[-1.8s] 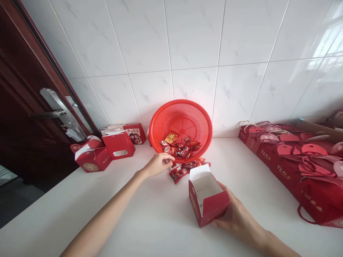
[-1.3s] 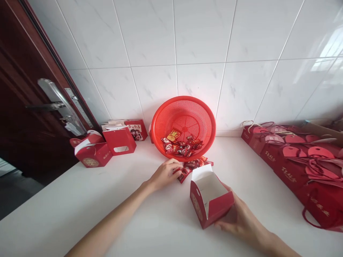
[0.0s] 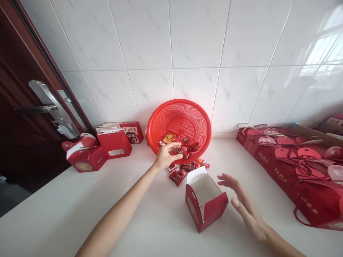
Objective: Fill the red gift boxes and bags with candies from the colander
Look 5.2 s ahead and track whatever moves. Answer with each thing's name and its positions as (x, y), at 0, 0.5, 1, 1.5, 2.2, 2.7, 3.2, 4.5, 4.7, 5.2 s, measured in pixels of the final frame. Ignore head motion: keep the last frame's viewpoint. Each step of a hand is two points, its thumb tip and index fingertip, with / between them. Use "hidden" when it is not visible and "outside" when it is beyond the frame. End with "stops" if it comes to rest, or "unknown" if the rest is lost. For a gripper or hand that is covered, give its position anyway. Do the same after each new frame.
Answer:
handful of red wrapped candies: (177, 150) (185, 152) (196, 144) (198, 144) (188, 144) (200, 140) (200, 140) (194, 146) stops
left hand: (183, 157)/(182, 145) (190, 157)/(188, 145) (164, 149)/(166, 145) (168, 155)/(169, 145) (182, 147)/(183, 138) (169, 145)/(171, 142) (171, 153)/(172, 147) (185, 143)/(184, 142) (186, 144)/(186, 142) (187, 146)/(187, 141)
right hand: (232, 194)/(221, 176) (188, 149)/(191, 152) (195, 135)/(198, 139) (196, 136)/(195, 139) (187, 141)/(188, 141) (198, 131)/(198, 132) (198, 132)/(199, 133) (191, 137)/(192, 139) (191, 137)/(193, 139) (187, 143)/(191, 142)

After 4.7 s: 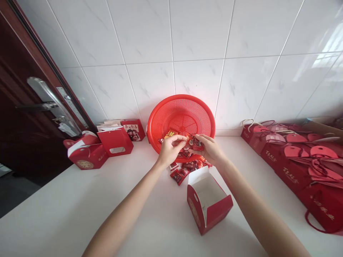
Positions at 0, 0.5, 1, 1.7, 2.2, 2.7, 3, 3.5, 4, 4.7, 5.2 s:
handful of red wrapped candies: (196, 143) (194, 145) (194, 145) (198, 141) (198, 142) (199, 141) (199, 142) (199, 142) (199, 141) (199, 142) (204, 140)
left hand: (187, 142)/(187, 140) (189, 144)/(189, 138) (191, 144)/(190, 141) (177, 153)/(178, 147) (178, 150)/(181, 146) (179, 145)/(179, 144) (177, 146)/(177, 146) (173, 144)/(173, 141) (174, 152)/(178, 149) (173, 141)/(176, 143) (165, 140)/(169, 141)
right hand: (192, 134)/(194, 136) (189, 141)/(192, 140) (187, 144)/(193, 141) (192, 142)/(200, 137) (192, 142)/(199, 137) (193, 141)/(199, 137) (193, 142)/(199, 138) (192, 142)/(198, 138) (192, 142)/(198, 138) (192, 142)/(198, 139) (197, 139)/(202, 137)

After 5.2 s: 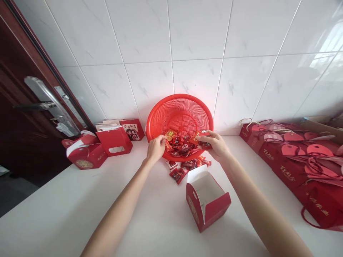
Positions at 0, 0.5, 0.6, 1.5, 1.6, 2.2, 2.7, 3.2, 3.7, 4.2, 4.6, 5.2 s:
handful of red wrapped candies: (203, 139) (203, 139) (203, 139) (197, 143) (196, 144) (203, 136) (207, 134) (210, 132) (207, 135) (205, 136) stops
red candy packet with gold ends: hidden hidden hidden (181, 143) (181, 143) (186, 131) stops
left hand: (163, 140)/(168, 140) (173, 151)/(179, 154) (173, 150)/(180, 151) (182, 138)/(178, 130) (183, 137)/(179, 131) (186, 135)/(186, 129) (184, 136)/(179, 124) (187, 140)/(182, 124) (184, 141)/(179, 123) (180, 138)/(176, 120) (181, 138)/(177, 122) (178, 138)/(176, 122)
right hand: (195, 138)/(201, 136) (196, 137)/(201, 135) (196, 137)/(201, 135) (190, 146)/(194, 140) (189, 147)/(193, 141) (195, 138)/(199, 133) (199, 138)/(204, 130) (200, 132)/(204, 126) (198, 136)/(202, 130) (195, 137)/(200, 132) stops

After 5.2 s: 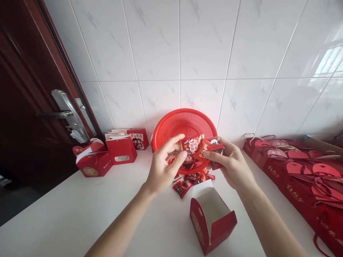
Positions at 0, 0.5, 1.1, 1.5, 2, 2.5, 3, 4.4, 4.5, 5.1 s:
handful of red wrapped candies: (211, 152) (211, 150) (213, 150) (210, 152) (212, 150) (215, 155) (214, 156) (213, 157) (211, 160) (211, 186)
red candy packet with gold ends: (192, 146) (192, 145) (192, 144) (190, 148) (189, 148) (186, 147) (190, 150) (192, 152) (191, 152) (196, 156)
left hand: (186, 152)/(184, 136) (187, 150)/(185, 137) (187, 150)/(185, 137) (194, 154)/(188, 138) (191, 153)/(188, 143) (180, 153)/(190, 149) (189, 157)/(195, 147) (188, 156)/(195, 148) (189, 155)/(194, 148) (194, 157)/(198, 152)
right hand: (203, 153)/(205, 146) (202, 151)/(204, 144) (204, 151)/(206, 145) (201, 154)/(205, 148) (204, 152)/(207, 146) (208, 159)/(210, 154) (207, 162)/(208, 153) (204, 162)/(205, 153) (204, 167)/(205, 159) (210, 196)/(196, 192)

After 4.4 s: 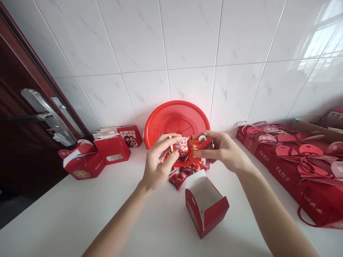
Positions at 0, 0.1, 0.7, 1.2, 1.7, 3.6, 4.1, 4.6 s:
small red gift box: (206, 205) (206, 205) (206, 205) (206, 205) (206, 205) (208, 205) (201, 200) (196, 195)
handful of red wrapped candies: (202, 148) (201, 152) (203, 177) (204, 169) (205, 181) (201, 207) hidden hidden
red candy packet with gold ends: (182, 145) (181, 145) (187, 149) (187, 152) (191, 153) (206, 194) hidden hidden
left hand: (178, 150)/(185, 140) (179, 149)/(184, 140) (185, 150)/(189, 145) (187, 153)/(193, 148) (189, 155)/(194, 150) (205, 220)/(209, 200) unknown
right hand: (193, 155)/(195, 145) (193, 159)/(195, 151) (202, 187)/(189, 184) (199, 179)/(200, 174) (205, 191)/(195, 182) (217, 187)/(216, 200) unknown

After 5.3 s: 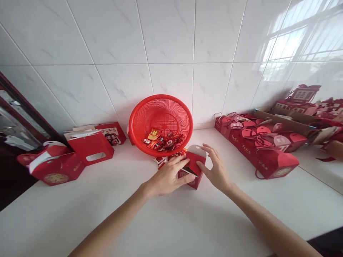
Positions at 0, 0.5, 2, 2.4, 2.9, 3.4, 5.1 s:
small red gift box: (192, 171) (192, 173) (198, 180) (200, 181) (197, 173) (205, 179) hidden
left hand: (195, 176)/(190, 158) (194, 172)/(192, 166) (190, 173)/(189, 170) (196, 185)/(193, 167) (198, 184)/(189, 165) (201, 197)/(193, 167) (191, 189)/(196, 185)
right hand: (198, 161)/(198, 149) (199, 164)/(194, 161) (198, 171)/(196, 173) (201, 169)/(200, 176) (197, 179)/(198, 160) (206, 183)/(202, 168) (251, 141)/(249, 136)

